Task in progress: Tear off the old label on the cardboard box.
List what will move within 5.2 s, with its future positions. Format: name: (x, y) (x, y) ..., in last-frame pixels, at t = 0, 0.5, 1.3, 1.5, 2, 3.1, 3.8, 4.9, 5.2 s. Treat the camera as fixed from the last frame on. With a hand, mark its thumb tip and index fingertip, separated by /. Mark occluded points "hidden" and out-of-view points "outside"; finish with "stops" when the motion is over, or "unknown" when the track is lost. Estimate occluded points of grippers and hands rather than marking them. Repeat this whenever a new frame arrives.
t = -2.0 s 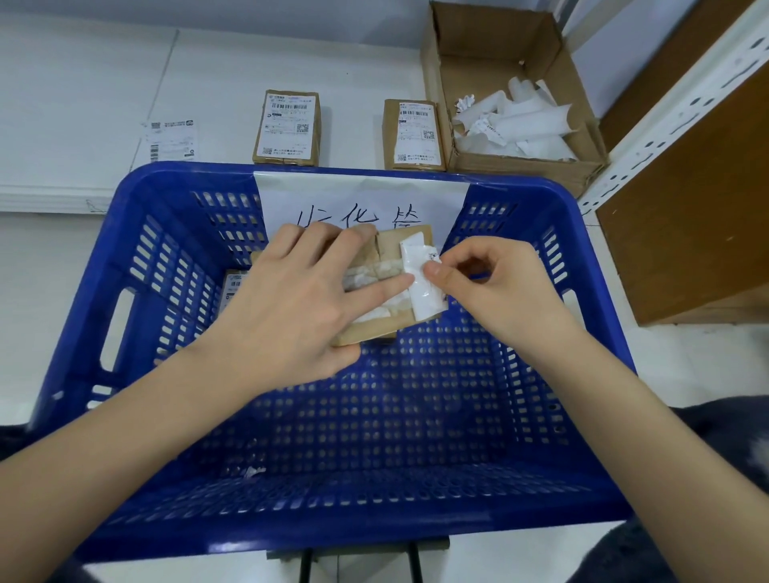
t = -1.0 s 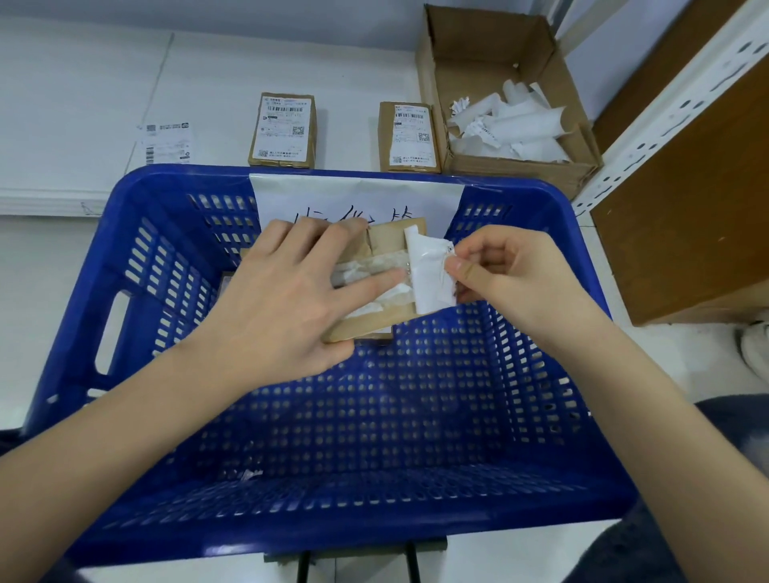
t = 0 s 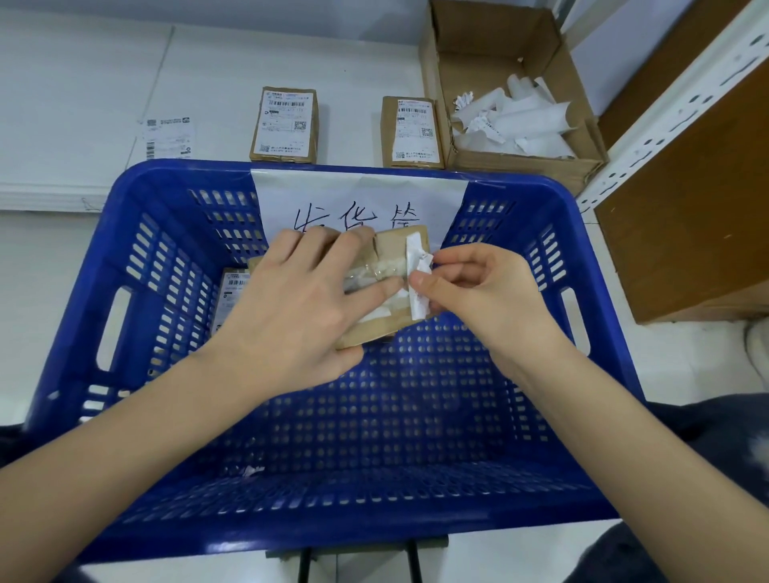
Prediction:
small taped cardboard box: (353, 290) (358, 286) (355, 279) (353, 277) (356, 275) (352, 260) (347, 261) (354, 277) (360, 285)
torn old white label: (418, 275) (432, 272) (438, 271) (432, 268) (446, 263) (448, 245) (439, 240) (413, 262) (418, 271)
left hand: (345, 343)/(380, 274) (351, 341)/(392, 266) (343, 334)/(381, 262) (341, 334)/(375, 263) (362, 321)/(395, 246) (349, 312)/(383, 233) (357, 313)/(383, 236) (358, 318)/(396, 251) (354, 328)/(401, 259)
right hand: (411, 273)/(427, 258) (424, 264)/(435, 258) (440, 260)/(444, 255) (436, 251)/(435, 237) (453, 245)/(453, 258) (448, 250)/(454, 256) (452, 243)/(444, 256) (413, 260)/(419, 241) (409, 269)/(427, 250)

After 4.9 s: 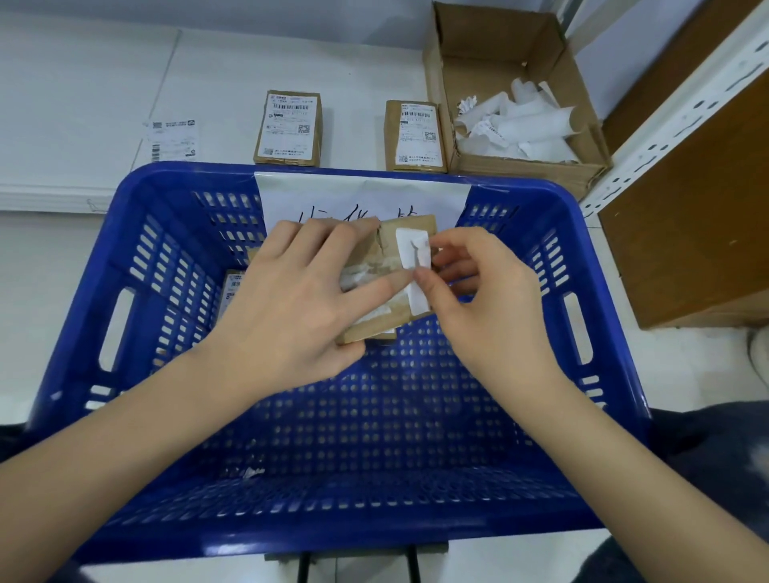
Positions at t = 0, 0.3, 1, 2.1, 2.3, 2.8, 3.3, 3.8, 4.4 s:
small taped cardboard box: (356, 281) (361, 289) (359, 280) (352, 272) (350, 274) (353, 270) (374, 251) (448, 156) (443, 115)
torn old white label: (415, 267) (420, 276) (442, 255) (408, 256) (405, 259) (411, 259) (457, 231) (536, 134) (502, 123)
left hand: (359, 322)/(397, 255) (355, 332)/(403, 264) (364, 325)/(389, 258) (354, 318)/(377, 258) (349, 325)/(374, 260) (349, 324)/(374, 251) (355, 311)/(378, 239) (436, 209)/(451, 143) (422, 163)/(445, 102)
right hand: (415, 264)/(420, 246) (410, 274)/(429, 254) (443, 247)/(452, 243) (411, 280)/(413, 240) (405, 282)/(413, 252) (410, 280)/(419, 265) (459, 241)/(466, 220) (534, 136)/(544, 120) (504, 124)/(516, 118)

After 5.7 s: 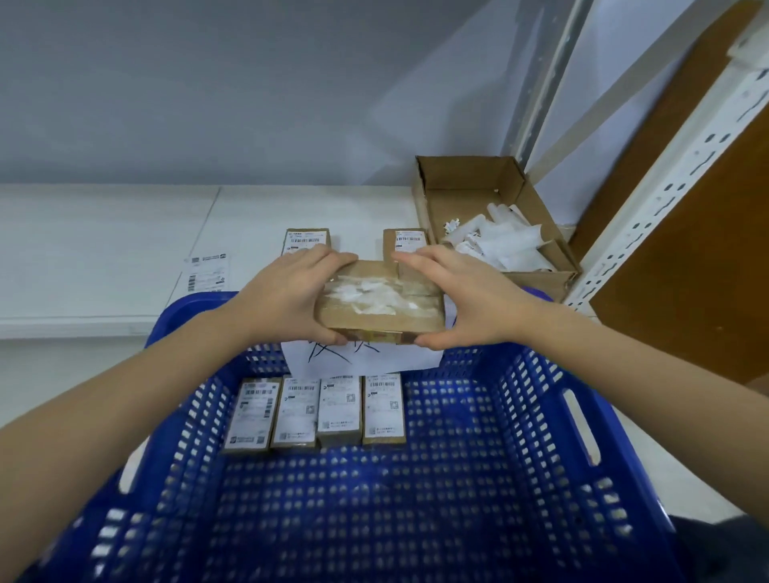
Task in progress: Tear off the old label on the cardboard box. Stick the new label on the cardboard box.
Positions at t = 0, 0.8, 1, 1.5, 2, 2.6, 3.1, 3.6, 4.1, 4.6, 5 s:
small taped cardboard box: (380, 303) (251, 261) (245, 245) (226, 236) (223, 240) (224, 244) (229, 226) (299, 234) (386, 313) (398, 387) (380, 382)
new printed shipping label: (208, 273) (208, 273) (208, 273) (201, 275) (203, 276) (205, 272) (209, 258) (200, 224) (250, 255) (356, 370) (356, 386)
left hand: (347, 345)/(355, 257) (205, 273)/(194, 196) (182, 274)/(169, 237) (197, 290)/(168, 291) (207, 295)/(182, 285) (205, 298)/(179, 287) (189, 278)/(186, 275) (161, 229)/(159, 227) (183, 256)/(186, 255) (309, 374)/(317, 366) (326, 380)/(333, 371)
right hand: (412, 340)/(392, 249) (273, 314)/(274, 261) (255, 292)/(259, 238) (226, 274)/(236, 228) (223, 273)/(236, 233) (222, 279)/(237, 236) (221, 256)/(243, 212) (285, 275)/(318, 223) (363, 375)/(424, 288) (369, 452)/(429, 371) (361, 456)/(402, 358)

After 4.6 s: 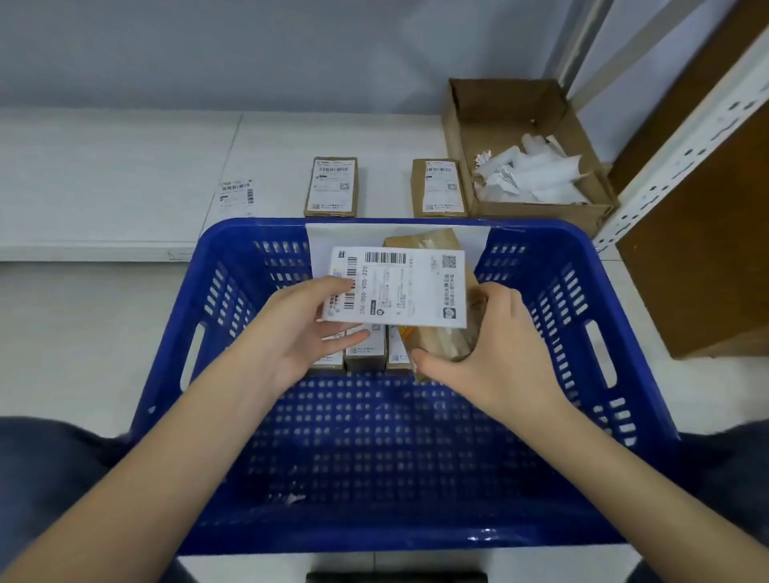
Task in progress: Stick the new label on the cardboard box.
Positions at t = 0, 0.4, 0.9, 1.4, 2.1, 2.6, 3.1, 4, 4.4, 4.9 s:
small taped cardboard box: (437, 301) (422, 295) (420, 298) (414, 301) (418, 319) (412, 327) (409, 321) stops
new printed shipping label: (396, 286) (395, 302) (391, 297) (367, 284) (365, 284) (382, 293) (385, 281) stops
left hand: (354, 286)/(359, 281) (369, 293)/(373, 287) (405, 312)/(394, 284) (375, 292)/(367, 275) (370, 286)/(369, 274) (373, 290)/(323, 241) (420, 315)/(422, 297) stops
right hand: (411, 354)/(467, 288) (404, 358)/(442, 274) (398, 358)/(432, 295) (441, 308)/(439, 294) (440, 294)/(425, 310) (425, 316)/(419, 318) (429, 315)/(416, 309) stops

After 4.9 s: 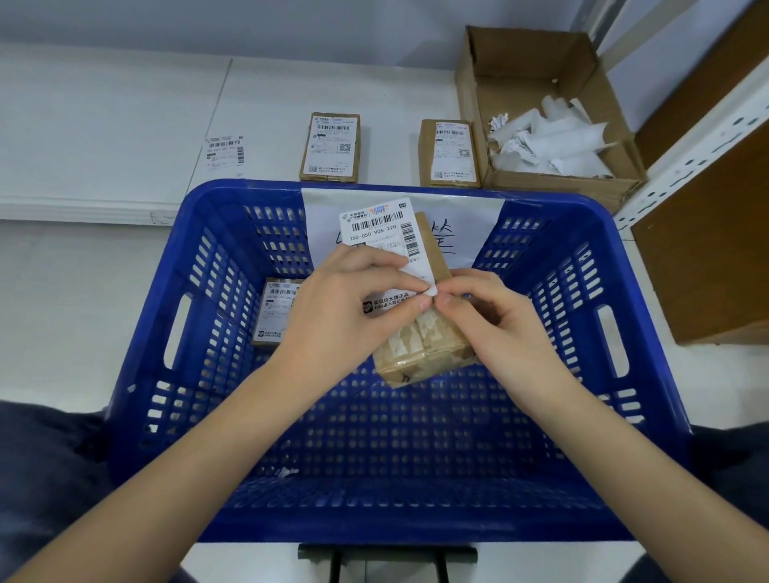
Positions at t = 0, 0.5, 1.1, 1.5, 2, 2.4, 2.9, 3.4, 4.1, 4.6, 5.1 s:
small taped cardboard box: (413, 302) (414, 302) (415, 305) (424, 314) (415, 321) (416, 324) (418, 329) (421, 318) (430, 313) (436, 311) (449, 304)
new printed shipping label: (387, 256) (387, 257) (388, 256) (410, 257) (403, 259) (404, 264) (397, 264) (404, 273) (411, 274) (418, 280) (403, 259)
translucent label backing paper: hidden hidden (416, 298) (426, 302) (414, 307) (420, 316) (408, 324) (409, 325) (414, 320) (420, 323) (440, 288)
left hand: (428, 295)/(430, 283) (437, 302)/(430, 292) (400, 276)/(407, 283) (417, 286)/(419, 291) (403, 297)/(429, 295) (413, 301)/(430, 294) (418, 293)/(404, 308) (414, 304)/(410, 302) (406, 293)/(400, 291) (412, 298)/(406, 296) (379, 262)/(375, 270)
right hand: (435, 297)/(423, 290) (431, 301)/(423, 297) (430, 304)/(428, 300) (437, 284)/(430, 300) (424, 301)/(424, 308) (425, 309)/(423, 309) (423, 320)/(422, 322) (423, 302)/(427, 313) (433, 301)/(435, 305) (435, 298)/(435, 295) (458, 279)/(457, 282)

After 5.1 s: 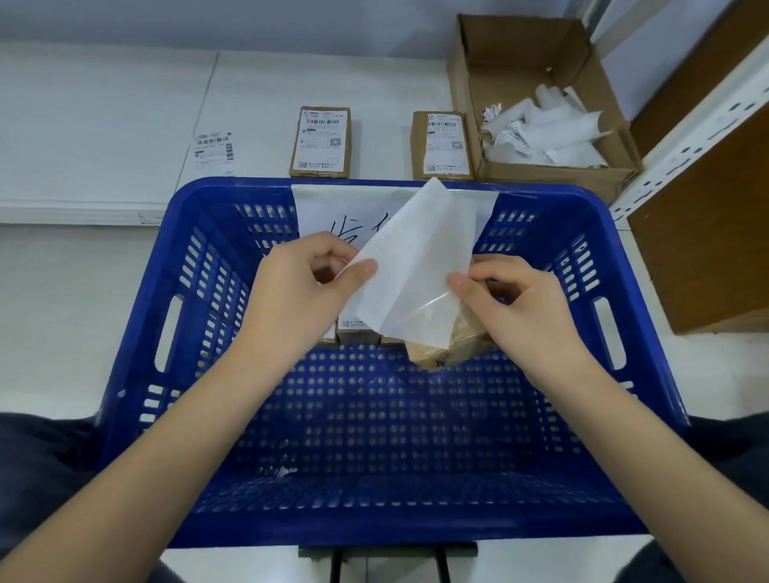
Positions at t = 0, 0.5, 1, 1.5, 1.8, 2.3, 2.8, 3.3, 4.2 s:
small taped cardboard box: (442, 301) (468, 281) (484, 265) (433, 298) (415, 294) (401, 276) (390, 274) (396, 277) (414, 230)
new printed shipping label: (394, 256) (380, 226) (360, 209) (395, 241) (394, 237) (380, 216) (383, 223) (384, 228) (406, 178)
translucent label backing paper: (433, 285) (453, 252) (480, 235) (428, 290) (423, 291) (430, 263) (432, 281) (419, 308) (496, 227)
left hand: (370, 259)/(365, 267) (339, 230)/(335, 235) (323, 217)/(317, 223) (359, 251)/(360, 257) (362, 250)/(360, 254) (346, 232)/(337, 224) (347, 234)/(333, 218) (348, 235)/(334, 221) (377, 181)/(361, 161)
right hand: (450, 275)/(449, 278) (478, 254)/(471, 253) (509, 240)/(511, 239) (450, 275)/(442, 276) (445, 277)/(434, 276) (463, 264)/(447, 264) (445, 280)/(479, 197) (424, 302)/(437, 256) (520, 218)/(515, 197)

